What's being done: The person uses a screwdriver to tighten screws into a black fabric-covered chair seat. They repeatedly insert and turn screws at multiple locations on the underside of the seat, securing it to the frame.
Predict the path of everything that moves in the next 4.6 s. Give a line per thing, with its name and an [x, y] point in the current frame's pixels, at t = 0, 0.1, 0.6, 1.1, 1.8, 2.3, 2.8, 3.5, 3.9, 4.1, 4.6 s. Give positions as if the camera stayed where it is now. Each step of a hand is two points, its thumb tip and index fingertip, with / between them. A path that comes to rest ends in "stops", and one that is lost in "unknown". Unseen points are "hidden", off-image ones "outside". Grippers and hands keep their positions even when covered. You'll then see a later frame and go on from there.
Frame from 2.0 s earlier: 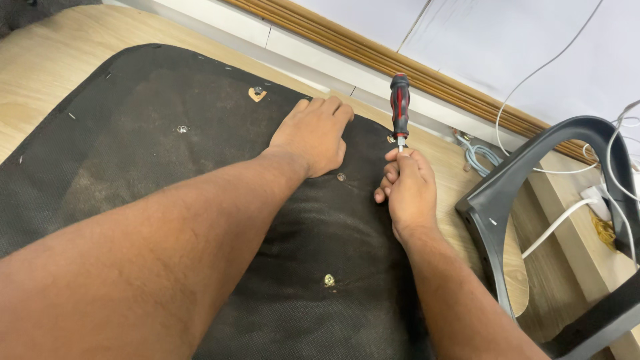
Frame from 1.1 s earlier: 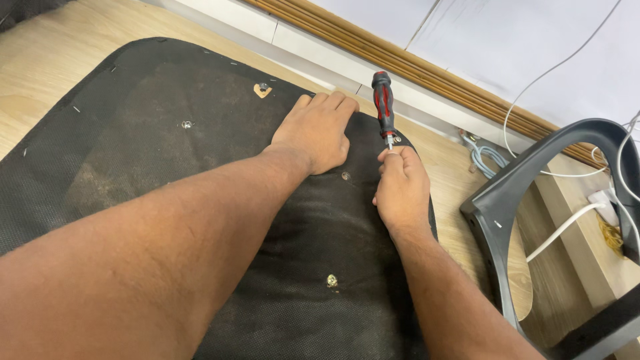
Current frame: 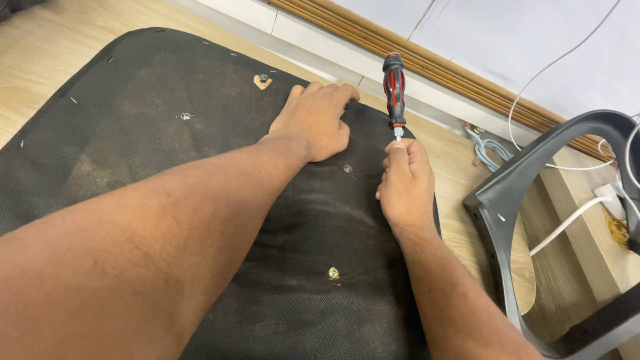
red and black screwdriver: [396, 103] [395, 103] [388, 105] [395, 100] [431, 127] [435, 123] [433, 118] [434, 116] stops
left hand: [337, 125]/[352, 100] [339, 127]/[355, 103] [341, 130]/[352, 109] [336, 126]/[352, 106] [339, 126]/[355, 115] [334, 121]/[348, 104] [334, 125]/[352, 108] [337, 126]/[352, 101] [337, 127]/[351, 102] [337, 128]/[353, 116] [340, 127]/[355, 113]
right hand: [397, 145]/[388, 154] [396, 145]/[387, 155] [392, 143]/[384, 155] [403, 138]/[387, 136] [374, 137]/[370, 133] [385, 140]/[380, 136] stops

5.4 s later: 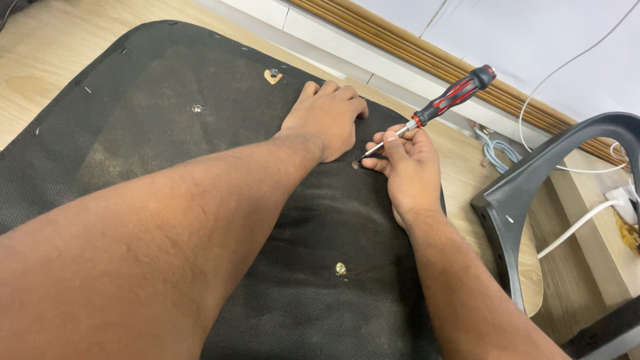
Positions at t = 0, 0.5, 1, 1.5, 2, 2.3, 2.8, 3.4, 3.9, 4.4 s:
red and black screwdriver: [435, 108] [435, 108] [435, 108] [433, 109] [433, 108] [434, 102] [432, 99] [431, 95] [430, 96] hidden
left hand: [348, 123]/[359, 113] [350, 123]/[361, 98] [350, 125]/[361, 98] [350, 124]/[360, 102] [352, 125]/[362, 103] [353, 125]/[358, 99] [353, 127]/[363, 103] [352, 125]/[360, 96] [348, 125]/[364, 94] [351, 127]/[369, 101]

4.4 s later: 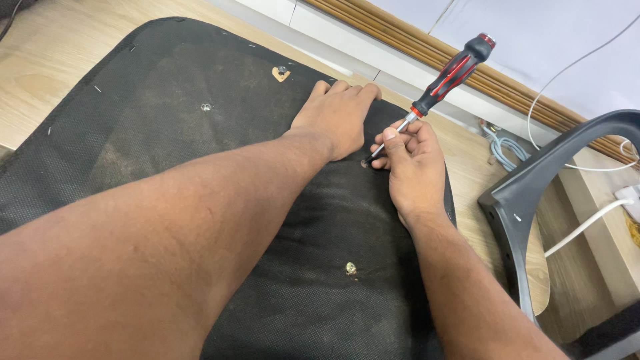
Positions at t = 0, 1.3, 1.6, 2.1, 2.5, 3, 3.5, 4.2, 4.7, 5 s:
red and black screwdriver: hidden [438, 89] [441, 82] [428, 79] [418, 85] [400, 82] [419, 96] [414, 96] [415, 98] [427, 98]
left hand: [354, 123]/[373, 96] [369, 160]/[364, 154] [370, 164]/[362, 157] [371, 164]/[362, 155] [372, 165]/[360, 157] [374, 164]/[363, 153] [366, 164]/[353, 159] [371, 164]/[354, 159] [368, 166]/[359, 158] [365, 165]/[361, 159]

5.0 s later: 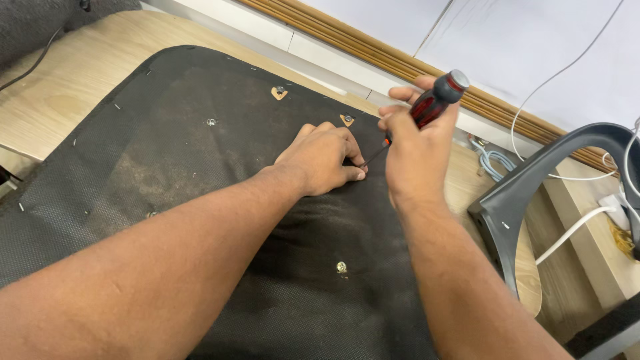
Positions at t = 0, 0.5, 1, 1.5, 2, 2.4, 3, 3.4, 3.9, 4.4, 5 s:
red and black screwdriver: [419, 114] [406, 109] [392, 101] [396, 97] [404, 105] [403, 104] [410, 103] [405, 102] [405, 108] [410, 107] [408, 101]
right hand: [392, 115]/[420, 85] [409, 66]/[400, 93] [361, 145]/[365, 140] [370, 146]/[364, 142] [364, 148]/[370, 140] [369, 149]/[367, 145] [370, 151]/[371, 144] [368, 150]/[364, 146] [367, 150]/[364, 145] stops

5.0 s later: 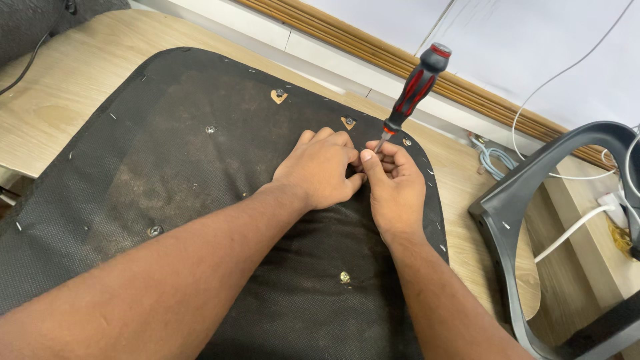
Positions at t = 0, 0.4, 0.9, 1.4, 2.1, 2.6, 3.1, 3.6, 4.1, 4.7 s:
red and black screwdriver: [407, 102] [416, 108] [407, 106] [407, 106] [412, 109] [415, 108] [419, 111] [418, 111] [415, 106] [392, 104]

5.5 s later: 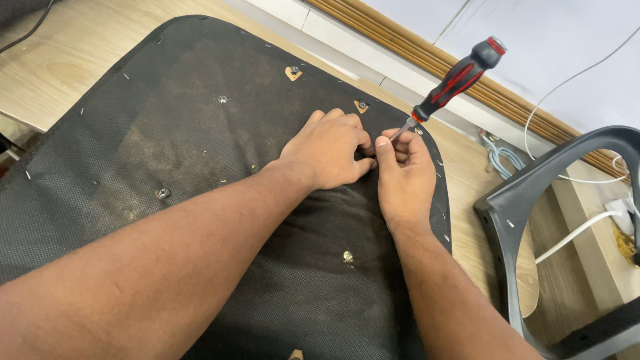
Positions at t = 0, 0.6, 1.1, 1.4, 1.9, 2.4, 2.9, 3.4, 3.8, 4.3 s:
red and black screwdriver: [438, 97] [427, 91] [435, 106] [439, 99] [448, 107] [460, 129] [464, 132] [460, 121] [437, 92] [447, 86]
right hand: [380, 140]/[384, 136] [378, 141]/[381, 135] [377, 145]/[380, 140] [381, 143]/[382, 133] [383, 143]/[384, 134] [398, 138]/[391, 136] [405, 138]/[393, 139] [396, 135]/[389, 135] [373, 132]/[376, 133] [385, 136]/[392, 119]

